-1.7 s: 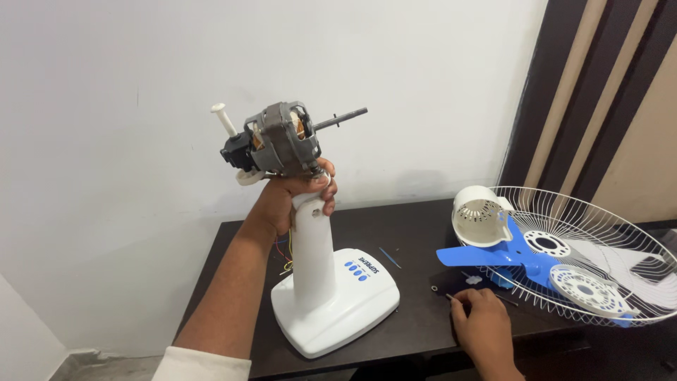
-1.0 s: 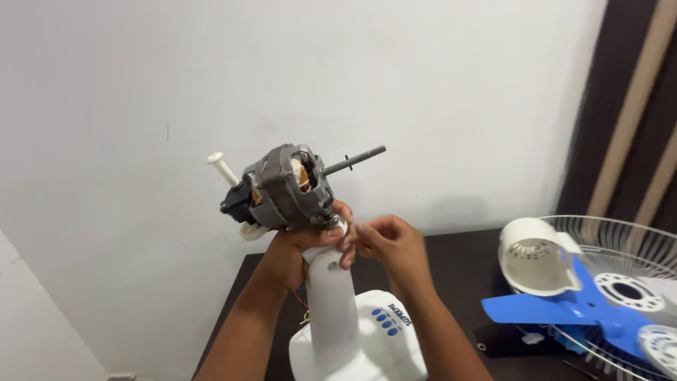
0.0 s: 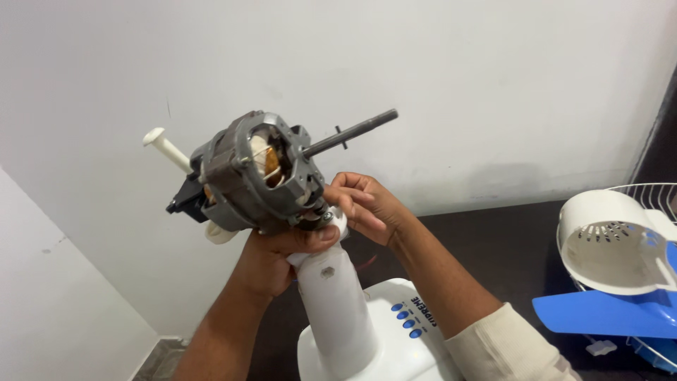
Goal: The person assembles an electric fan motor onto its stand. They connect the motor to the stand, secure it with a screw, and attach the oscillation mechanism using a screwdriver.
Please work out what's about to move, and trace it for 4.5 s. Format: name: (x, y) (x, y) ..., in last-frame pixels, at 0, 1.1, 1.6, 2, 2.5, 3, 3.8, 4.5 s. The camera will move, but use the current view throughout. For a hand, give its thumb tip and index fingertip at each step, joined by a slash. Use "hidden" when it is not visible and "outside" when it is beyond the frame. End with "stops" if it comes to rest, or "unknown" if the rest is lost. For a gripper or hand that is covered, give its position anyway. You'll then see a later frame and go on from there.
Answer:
grey electric fan motor: (257, 174) (253, 180) (260, 183) (262, 175) (261, 180) (258, 182) (249, 176) (259, 189)
white fan stand with blue buttons: (343, 330) (333, 338) (338, 345) (334, 345) (331, 342) (329, 345) (329, 339) (327, 330)
left hand: (330, 239)/(341, 217) (328, 247)/(346, 220) (335, 250)/(356, 222) (336, 242)/(355, 222) (330, 241)/(351, 209) (332, 240)/(353, 217) (329, 224)/(345, 200) (336, 222)/(334, 209)
right hand: (335, 185)/(334, 189) (324, 234)/(309, 202) (325, 228)/(304, 223) (329, 225)/(312, 241) (328, 221)/(311, 230) (331, 222)/(315, 214) (352, 284)/(302, 226) (324, 277)/(299, 258)

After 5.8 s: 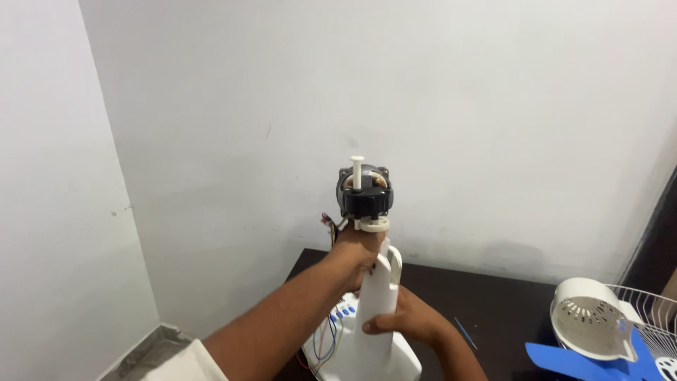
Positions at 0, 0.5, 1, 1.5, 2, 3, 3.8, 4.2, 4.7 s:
grey electric fan motor: (365, 192) (371, 199) (357, 204) (355, 216) (362, 228) (366, 191) (377, 194) stops
white fan stand with blue buttons: (372, 330) (364, 346) (377, 352) (394, 342) (383, 347) (368, 363) stops
metal bolt: hidden hidden hidden hidden (424, 283) (405, 293) (405, 298) (405, 298) hidden
left hand: (384, 222)/(383, 231) (388, 230)/(389, 237) (385, 238)/(375, 238) (405, 247)/(391, 238) (401, 248)/(388, 233) (411, 240)/(394, 222) (411, 246)/(396, 225) (410, 246)/(389, 221) (409, 248)/(394, 226)
right hand: (370, 325)/(361, 280) (363, 277)/(374, 261) (386, 283)/(386, 274) (412, 282)/(412, 273) (414, 279)/(421, 274) (411, 296)/(420, 290) (401, 301)/(412, 304) (401, 297)/(412, 299) (396, 298)/(400, 301)

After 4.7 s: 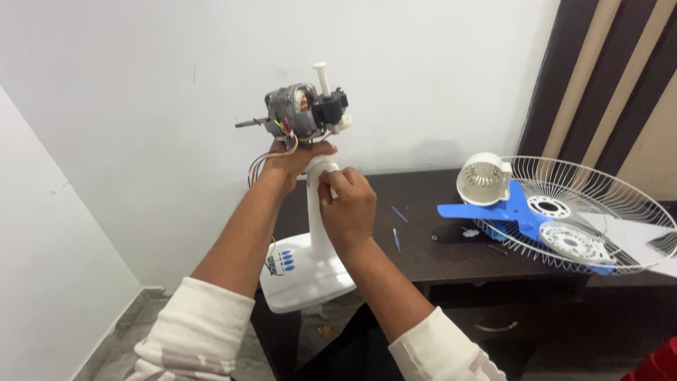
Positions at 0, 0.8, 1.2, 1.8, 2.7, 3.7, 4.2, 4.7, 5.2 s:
white fan stand with blue buttons: (318, 243) (324, 236) (324, 242) (325, 240) (325, 241) (327, 240) (328, 238) stops
right hand: (323, 179)/(325, 179) (331, 176)/(326, 171) (328, 175)/(326, 179) (331, 182)/(328, 179) (336, 171)/(333, 171) (332, 176)/(341, 174) (334, 176)/(333, 158) (342, 173)/(335, 165) (341, 168)/(334, 162)

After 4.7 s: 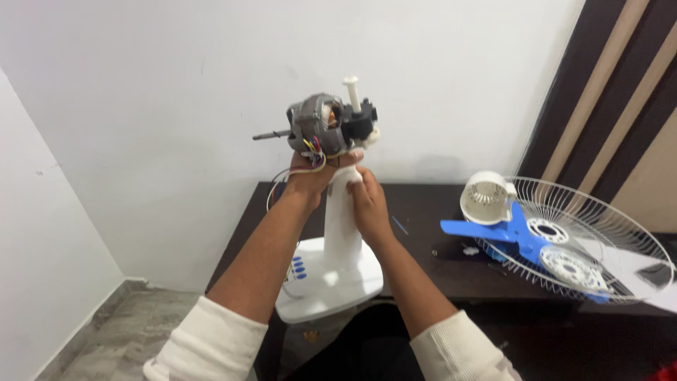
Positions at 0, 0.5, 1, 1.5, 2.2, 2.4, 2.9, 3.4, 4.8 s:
grey electric fan motor: (322, 125) (308, 128) (295, 139) (294, 133) (314, 115) (314, 120) (304, 109) (298, 113) (323, 125)
white fan stand with blue buttons: (341, 247) (341, 245) (342, 249) (338, 245) (324, 248) (324, 252) (331, 243) (314, 241) (316, 261)
left hand: (359, 156)/(347, 144) (352, 154)/(338, 142) (344, 158)/(338, 151) (345, 149)/(339, 148) (364, 186)/(333, 177) (365, 189)/(334, 183) (339, 182)/(308, 166) (327, 188)/(300, 169) (320, 210)/(299, 184)
right hand: (354, 181)/(347, 172) (354, 176)/(346, 169) (346, 189)/(348, 179) (339, 226)/(343, 210) (330, 244)/(338, 231) (334, 238)/(348, 218) (393, 243)/(403, 230) (434, 252)/(443, 244) (436, 289)/(437, 272)

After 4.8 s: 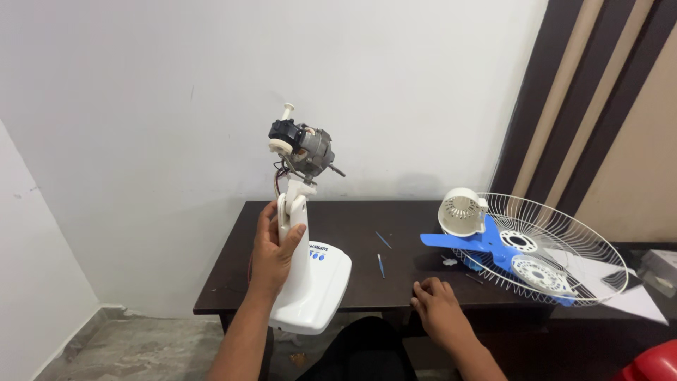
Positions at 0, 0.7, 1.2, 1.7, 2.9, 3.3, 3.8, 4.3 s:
white fan stand with blue buttons: (299, 275) (307, 264) (308, 265) (307, 270) (310, 264) (309, 261) (311, 265) (311, 267)
small metal nut: hidden hidden (389, 198) (320, 202) (323, 203) hidden hidden hidden
left hand: (303, 226)/(284, 202) (308, 224)/(284, 203) (322, 223)/(293, 202) (328, 226)/(297, 204) (332, 227)/(297, 204) (333, 224)/(297, 202) (333, 229)/(297, 204) (334, 232)/(298, 209)
right hand: (413, 300)/(413, 284) (428, 261)/(420, 251) (392, 201)/(389, 196) (325, 207)/(324, 203) (329, 204)/(326, 205) (330, 196)/(328, 207) (328, 205)/(325, 203) (329, 210)/(326, 207)

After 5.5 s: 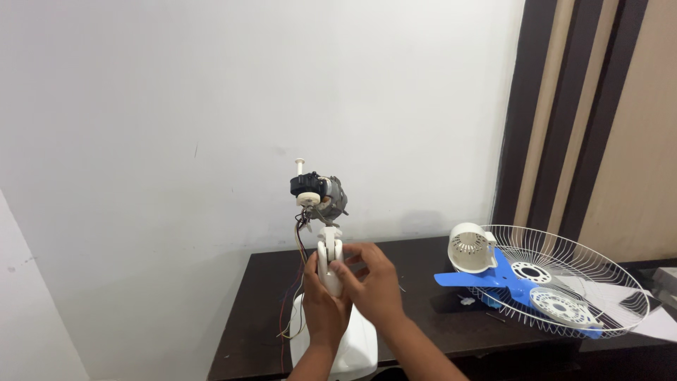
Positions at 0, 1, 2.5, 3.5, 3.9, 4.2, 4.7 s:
grey electric fan motor: (323, 197) (320, 202) (359, 220) (344, 217) (282, 213) (277, 217) (275, 240)
white fan stand with blue buttons: (332, 317) (307, 327) (321, 321) (321, 316) (309, 316) (307, 320) (335, 349)
small blue screwdriver: hidden (396, 309) (396, 309) (396, 309) (396, 309) (396, 309) (409, 337)
left hand: (351, 276)/(314, 252) (313, 265)/(293, 252) (322, 266)/(305, 249) (337, 253)/(312, 236) (319, 251)/(306, 238) (319, 255)/(313, 245) (340, 279)/(345, 275)
right hand: (335, 262)/(343, 246) (320, 350)/(324, 318) (320, 349)/(339, 309) (325, 348)/(345, 314) (357, 327)/(359, 336) (386, 324)/(397, 303) (424, 351)/(413, 336)

